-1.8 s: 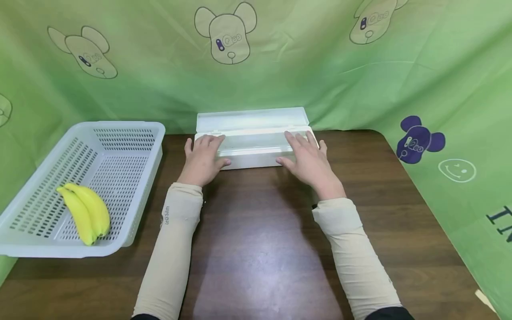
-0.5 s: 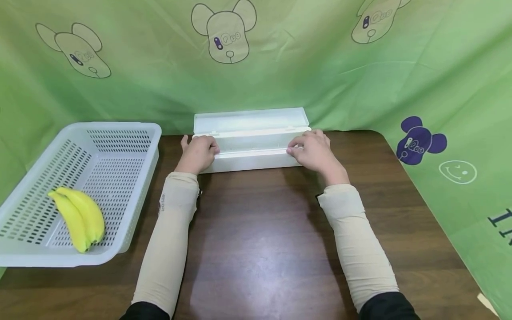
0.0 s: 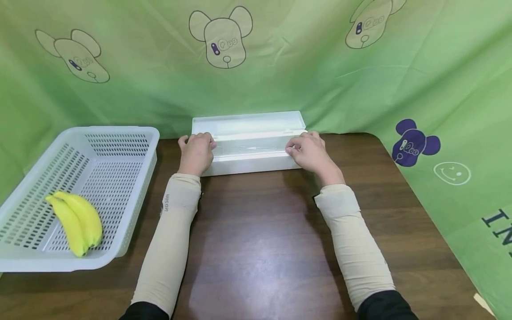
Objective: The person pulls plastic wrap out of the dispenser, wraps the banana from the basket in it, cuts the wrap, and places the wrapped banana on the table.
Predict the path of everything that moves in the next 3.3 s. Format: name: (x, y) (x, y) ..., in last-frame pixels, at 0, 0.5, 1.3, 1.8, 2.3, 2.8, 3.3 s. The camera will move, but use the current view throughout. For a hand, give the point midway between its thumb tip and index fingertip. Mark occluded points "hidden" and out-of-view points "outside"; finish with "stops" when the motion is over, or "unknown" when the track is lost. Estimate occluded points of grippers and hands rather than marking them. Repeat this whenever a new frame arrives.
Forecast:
clear plastic wrap sheet: (250, 148) (250, 144) (250, 144) (250, 145) (250, 145) (249, 140) (250, 135)
left hand: (228, 146) (227, 142) (229, 143) (226, 145) (226, 146) (222, 138) (218, 129)
right hand: (301, 150) (299, 138) (297, 140) (299, 142) (302, 141) (303, 132) (306, 120)

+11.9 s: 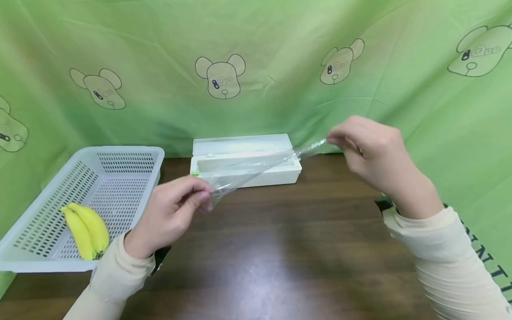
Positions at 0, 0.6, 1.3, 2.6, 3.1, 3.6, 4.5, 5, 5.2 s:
clear plastic wrap sheet: (260, 166) (258, 215) (257, 231) (251, 225) stops
left hand: (225, 195) (214, 249) (213, 273) (225, 258) (225, 260) (225, 259) (165, 210) (93, 178) (92, 190)
right hand: (345, 137) (345, 224) (341, 265) (306, 249) (306, 258) (312, 229) (303, 159) (302, 159) unknown

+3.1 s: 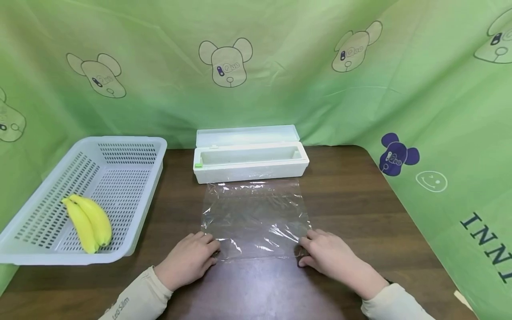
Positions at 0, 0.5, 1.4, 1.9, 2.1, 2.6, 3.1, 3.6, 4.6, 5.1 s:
bunch of yellow bananas: (90, 221) (90, 221) (90, 221) (90, 221) (90, 221) (94, 209) (116, 181) (129, 171) (126, 163) (125, 152)
left hand: (230, 256) (229, 255) (168, 205) (93, 170) (93, 182) (93, 192) (107, 174) (123, 162) (117, 151) (112, 142)
right hand: (313, 255) (320, 226) (311, 153) (310, 153) unknown

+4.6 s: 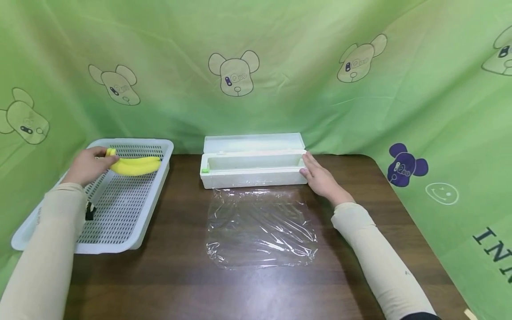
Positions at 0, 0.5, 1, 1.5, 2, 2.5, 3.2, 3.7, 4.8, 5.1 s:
bunch of yellow bananas: (135, 165) (135, 155) (147, 150) (178, 152) (220, 166) (243, 183) (262, 208) (263, 218) (262, 224) (262, 224)
left hand: (128, 154) (124, 145) (134, 142) (163, 145) (205, 155) (230, 171) (250, 196) (253, 208) (234, 235) (236, 273)

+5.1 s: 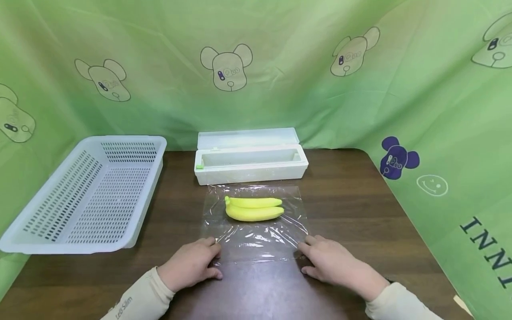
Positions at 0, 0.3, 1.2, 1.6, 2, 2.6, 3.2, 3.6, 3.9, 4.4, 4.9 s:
clear plastic wrap sheet: (255, 224) (255, 224) (256, 211) (256, 210) (255, 209) (257, 203) stops
left hand: (232, 269) (229, 262) (224, 249) (225, 239) (221, 231) (234, 203) (237, 194) (236, 193) (237, 196) (238, 188) (232, 192)
right hand: (315, 262) (319, 256) (329, 244) (316, 236) (318, 224) (310, 200) (306, 207) (304, 204) (306, 212) stops

